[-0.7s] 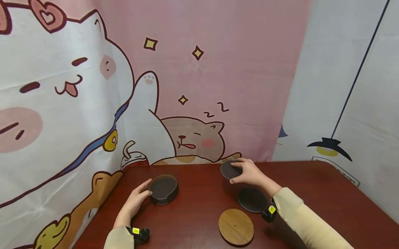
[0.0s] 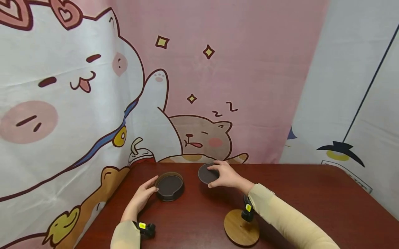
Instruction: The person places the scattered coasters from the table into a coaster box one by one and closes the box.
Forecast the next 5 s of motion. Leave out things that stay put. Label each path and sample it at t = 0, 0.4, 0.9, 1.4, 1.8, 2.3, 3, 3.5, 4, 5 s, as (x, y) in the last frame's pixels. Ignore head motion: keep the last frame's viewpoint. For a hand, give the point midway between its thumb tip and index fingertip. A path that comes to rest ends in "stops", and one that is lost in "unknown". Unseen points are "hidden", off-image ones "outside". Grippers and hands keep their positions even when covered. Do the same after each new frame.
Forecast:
dark round coaster: (209, 174) (188, 173) (176, 178) (169, 183) stops
right hand: (212, 178) (191, 178) (179, 181) (171, 185) (170, 186) (185, 187) (247, 192) (258, 201) (261, 205) (260, 195)

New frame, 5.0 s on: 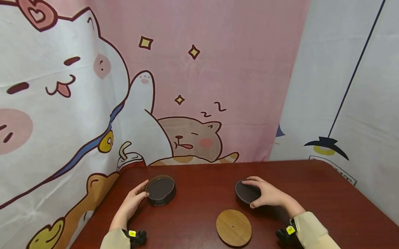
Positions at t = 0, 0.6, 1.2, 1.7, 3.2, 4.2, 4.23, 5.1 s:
dark round coaster: (250, 192) (250, 185) (245, 181) (239, 181) (173, 184) (160, 187) stops
right hand: (251, 194) (251, 189) (247, 185) (240, 185) (175, 186) (163, 189) (163, 189) (164, 186)

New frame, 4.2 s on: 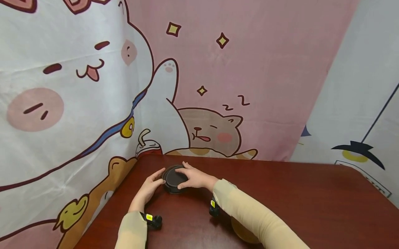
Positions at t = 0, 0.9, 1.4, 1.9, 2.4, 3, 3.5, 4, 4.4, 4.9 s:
round wooden coaster: (246, 229) (246, 229) (246, 229) (246, 229) (246, 229) (250, 225) (248, 223) (248, 218) (247, 216) (245, 210)
right hand: (180, 179) (181, 177) (188, 178) (220, 193) (250, 215) (254, 229) (256, 229) (255, 224) (254, 222) (251, 216)

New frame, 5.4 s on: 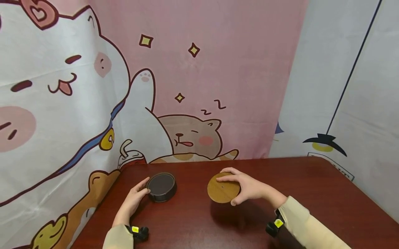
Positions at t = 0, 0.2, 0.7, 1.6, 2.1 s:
round wooden coaster: (224, 187) (221, 186) (207, 190) (171, 184) (162, 183)
right hand: (228, 193) (224, 191) (210, 194) (175, 186) (167, 184)

